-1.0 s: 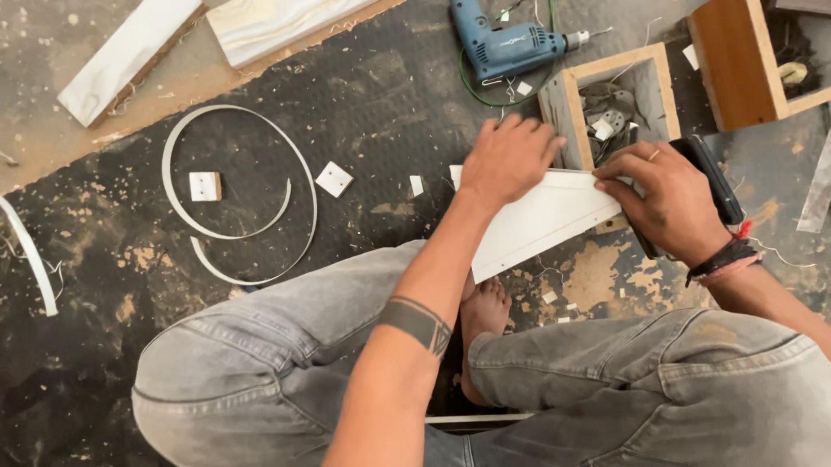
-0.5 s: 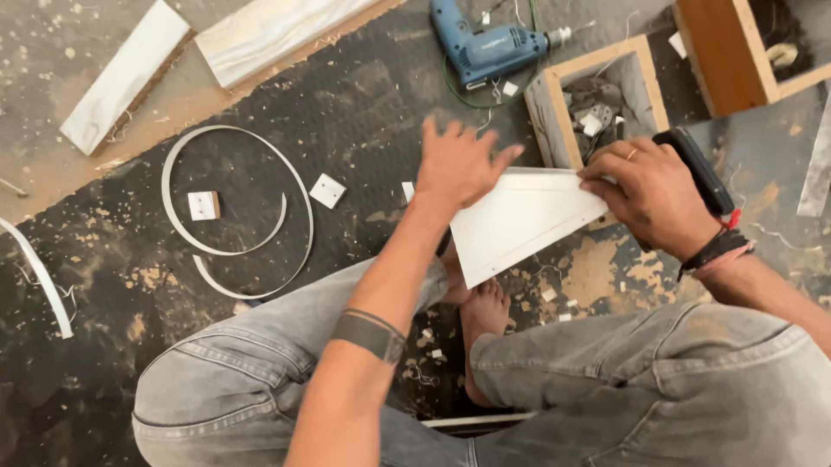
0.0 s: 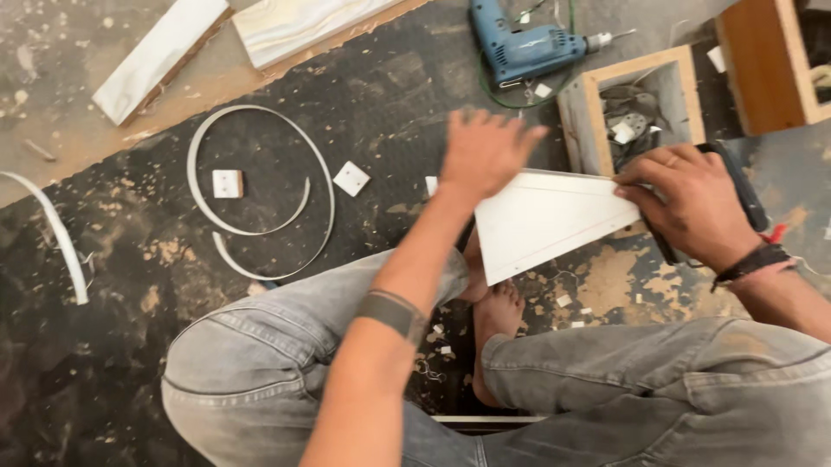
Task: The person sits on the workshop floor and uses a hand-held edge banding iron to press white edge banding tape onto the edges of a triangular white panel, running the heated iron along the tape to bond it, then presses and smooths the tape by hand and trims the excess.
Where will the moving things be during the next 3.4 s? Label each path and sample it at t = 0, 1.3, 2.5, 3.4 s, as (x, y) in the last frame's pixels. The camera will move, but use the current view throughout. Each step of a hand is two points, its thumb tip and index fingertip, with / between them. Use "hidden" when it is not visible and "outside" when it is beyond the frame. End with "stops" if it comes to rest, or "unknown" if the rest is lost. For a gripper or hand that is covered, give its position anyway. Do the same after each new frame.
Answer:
triangular white panel with edge tape: (535, 218) (531, 236) (557, 219) (552, 221)
left hand: (547, 133)/(523, 130) (524, 126)/(508, 98) (568, 159)/(544, 158) (557, 151)/(537, 150)
right hand: (622, 197)/(627, 188) (526, 165)/(552, 180) (644, 189)/(645, 192) (576, 130)/(588, 123)

